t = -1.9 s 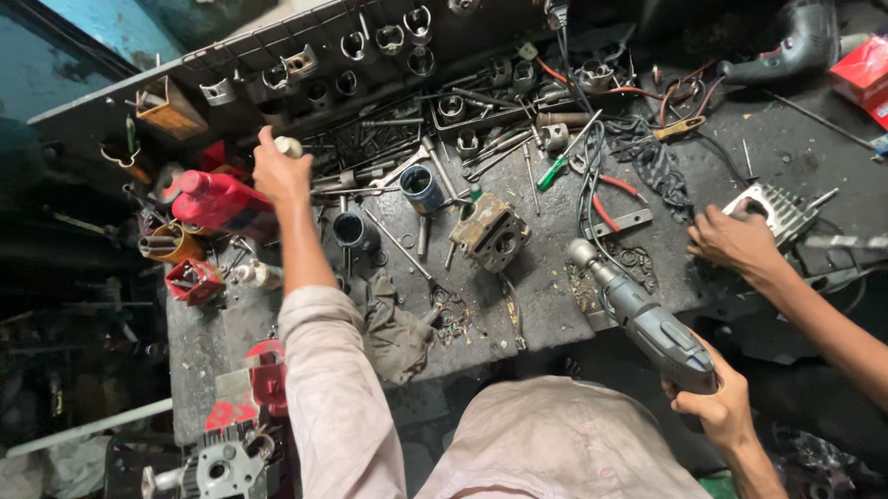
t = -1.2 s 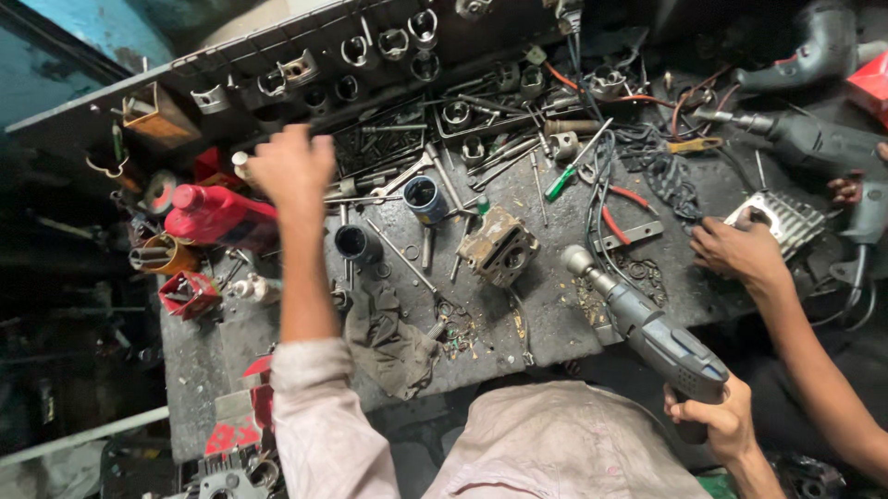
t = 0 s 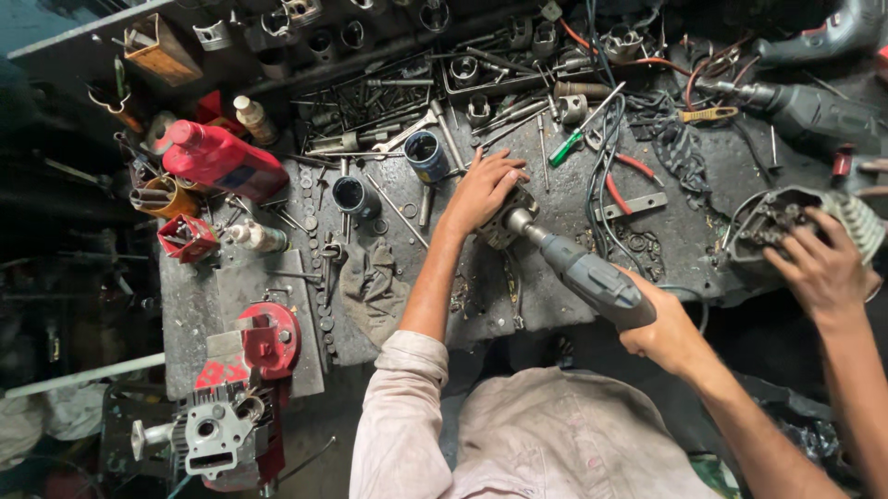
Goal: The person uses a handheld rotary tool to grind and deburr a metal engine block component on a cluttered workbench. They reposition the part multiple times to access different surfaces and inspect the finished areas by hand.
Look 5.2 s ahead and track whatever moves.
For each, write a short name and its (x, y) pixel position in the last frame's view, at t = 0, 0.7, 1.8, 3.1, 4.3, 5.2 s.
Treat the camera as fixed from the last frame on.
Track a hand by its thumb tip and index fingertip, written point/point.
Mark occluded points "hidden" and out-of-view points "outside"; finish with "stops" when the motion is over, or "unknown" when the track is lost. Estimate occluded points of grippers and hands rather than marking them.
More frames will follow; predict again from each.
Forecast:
gray drill with ball grinding bit: (590, 277) (583, 276) (576, 276) (583, 283) (603, 297) (607, 279)
right hand: (630, 339)/(606, 269) (621, 334)/(601, 259) (620, 331)/(595, 255) (628, 340)/(600, 261) (629, 360)/(617, 289) (653, 349)/(627, 323)

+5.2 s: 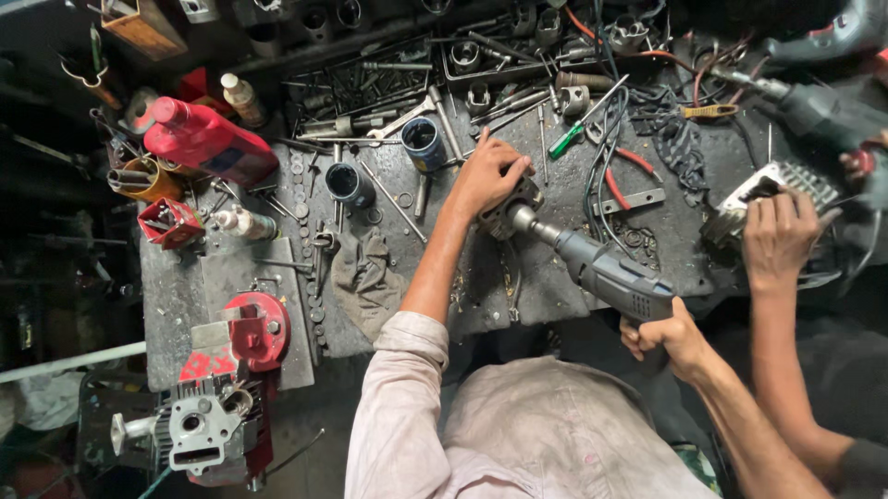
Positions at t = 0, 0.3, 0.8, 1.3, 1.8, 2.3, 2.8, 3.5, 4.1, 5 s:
gray drill with ball grinding bit: (608, 273) (615, 271) (611, 274) (617, 297) (598, 283) (612, 269) (605, 305) (603, 280) (685, 338) (597, 272)
small metal cylinder head: (509, 208) (511, 209) (513, 214) (516, 216) (512, 218) (513, 217) (513, 214) (514, 213) (520, 217) (491, 228)
left hand: (529, 162)/(529, 169) (528, 163)/(529, 171) (528, 165)/(528, 171) (526, 163)/(529, 169) (526, 169)/(528, 176) (525, 165)/(529, 174) (525, 167)/(530, 174) (526, 165)/(528, 173) (519, 216)/(502, 171) (518, 261)/(445, 224)
right hand: (652, 345)/(627, 318) (657, 339)/(632, 312) (658, 337)/(639, 299) (643, 361)/(642, 289) (635, 341)/(623, 266) (661, 331)/(646, 309) (649, 364)/(627, 324) (628, 350)/(617, 329) (698, 424)/(672, 377) (638, 339)/(618, 266)

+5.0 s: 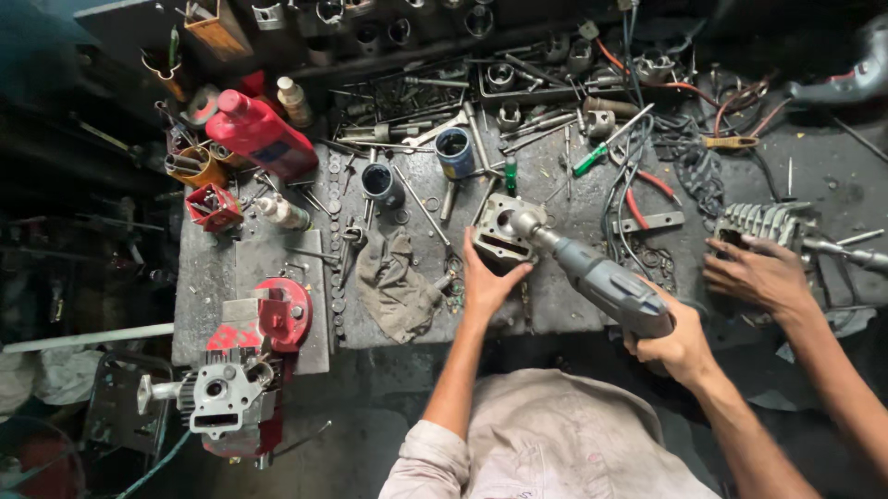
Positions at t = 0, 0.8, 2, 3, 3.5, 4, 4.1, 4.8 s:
gray drill with ball grinding bit: (605, 283) (636, 271) (629, 316) (625, 318) (615, 318) stops
small metal cylinder head: (506, 233) (529, 216) (531, 230) stops
left hand: (529, 269)/(462, 228) (551, 274)/(508, 246) (646, 356)/(635, 303) (640, 360)/(635, 308) (637, 353)/(627, 301) (634, 358)/(629, 300) (634, 358)/(630, 301) (632, 366)/(632, 310)
right hand: (640, 350)/(627, 279) (655, 342)/(653, 273) (637, 374)/(634, 310) (633, 372)/(642, 315) (626, 367)/(626, 308) (628, 365)/(637, 306) (627, 364)/(635, 306) (627, 371)/(641, 312)

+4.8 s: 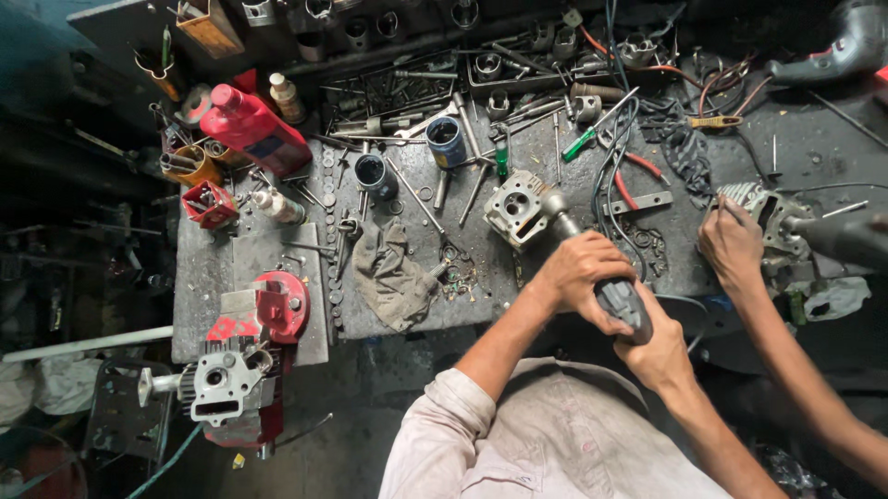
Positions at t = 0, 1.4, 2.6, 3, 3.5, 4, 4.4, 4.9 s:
gray drill with ball grinding bit: (610, 284) (635, 319) (613, 289) (601, 278) (604, 272) (606, 281) (611, 271) (625, 274)
left hand: (627, 332)/(625, 278) (662, 360)/(654, 315) (635, 329)/(621, 274) (631, 310)/(612, 259) (630, 305)/(612, 259) (638, 307)/(616, 263) (643, 306)/(622, 262) (658, 302)/(634, 259)
right hand: (624, 342)/(635, 284) (644, 378)/(655, 321) (626, 338)/(628, 282) (624, 329)/(618, 272) (629, 331)/(622, 276) (633, 339)/(622, 303) (640, 338)/(631, 307) (649, 338)/(640, 326)

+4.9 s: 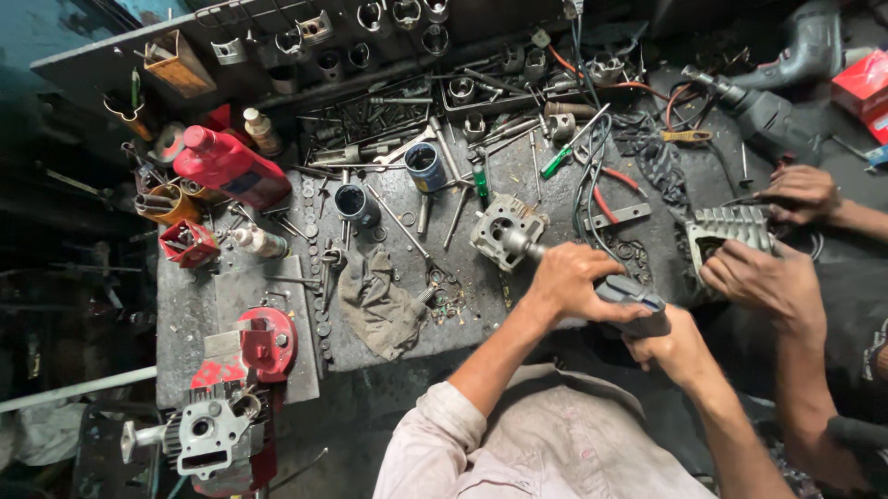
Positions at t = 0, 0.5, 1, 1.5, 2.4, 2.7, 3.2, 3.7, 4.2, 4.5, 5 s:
gray drill with ball grinding bit: (608, 287) (613, 282) (618, 282) (612, 287) (611, 298) (621, 309) (637, 330) (619, 333) (617, 340) (591, 334) (608, 345)
small metal cylinder head: (508, 231) (508, 231) (508, 231) (508, 231) (508, 231) (508, 231) (508, 231) (508, 231) (536, 252) (534, 249) (534, 257)
left hand: (641, 314)/(615, 271) (647, 307)/(623, 266) (649, 312)/(625, 268) (640, 318)/(621, 274) (644, 326)/(615, 281) (652, 342)/(621, 292) (663, 364)/(636, 312) (616, 310)/(607, 294) (498, 270)/(521, 228) (485, 286)/(522, 226) (483, 272)/(527, 224)
right hand: (637, 349)/(627, 337) (644, 346)/(633, 336) (641, 347)/(632, 335) (634, 352)/(626, 341) (640, 364)/(631, 353) (642, 374)/(632, 362) (650, 394)/(640, 384) (641, 396)/(629, 344) (648, 406)/(641, 339) (616, 392)/(618, 328) (634, 417)/(629, 347)

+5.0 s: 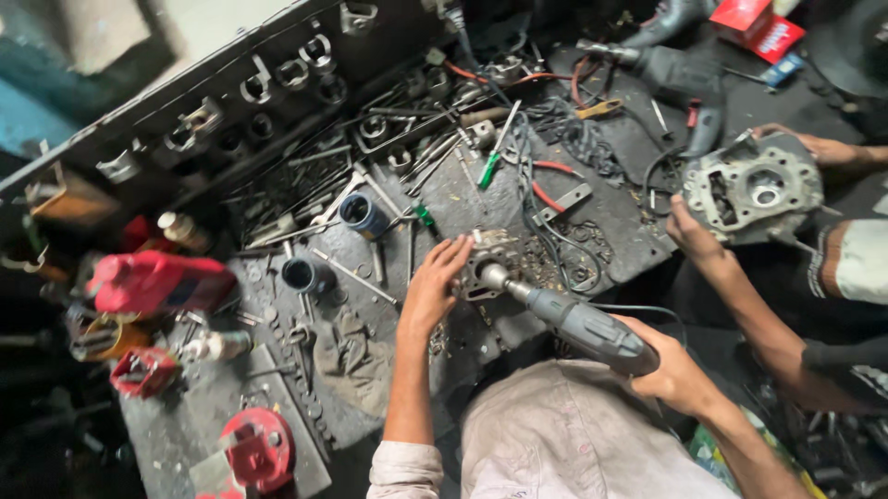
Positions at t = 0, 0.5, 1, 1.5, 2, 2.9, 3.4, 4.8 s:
gray drill with ball grinding bit: (583, 326) (549, 302) (376, 324) (358, 299) (481, 154) outside outside outside
small metal cylinder head: (488, 266) (487, 242) (487, 242) (487, 242) (487, 242) (487, 242) (487, 242) (477, 238)
dark gray drill with narrow bit: (680, 75) (680, 75) (680, 75) (680, 75) (689, 59) (830, 152) (574, 231) (574, 226)
left hand: (449, 296)/(470, 237) (476, 274)/(461, 235) (350, 359)/(402, 280) (361, 302)/(398, 225) (566, 96)/(515, 86) outside (533, 187)/(587, 175) (493, 276)/(441, 220)
right hand: (632, 385)/(604, 319) (593, 366)/(606, 290) (582, 210)/(581, 165) (707, 66)/(748, 73) (718, 85)/(713, 78) (808, 229)/(775, 196) (608, 275)/(602, 218) (621, 241)/(576, 197)

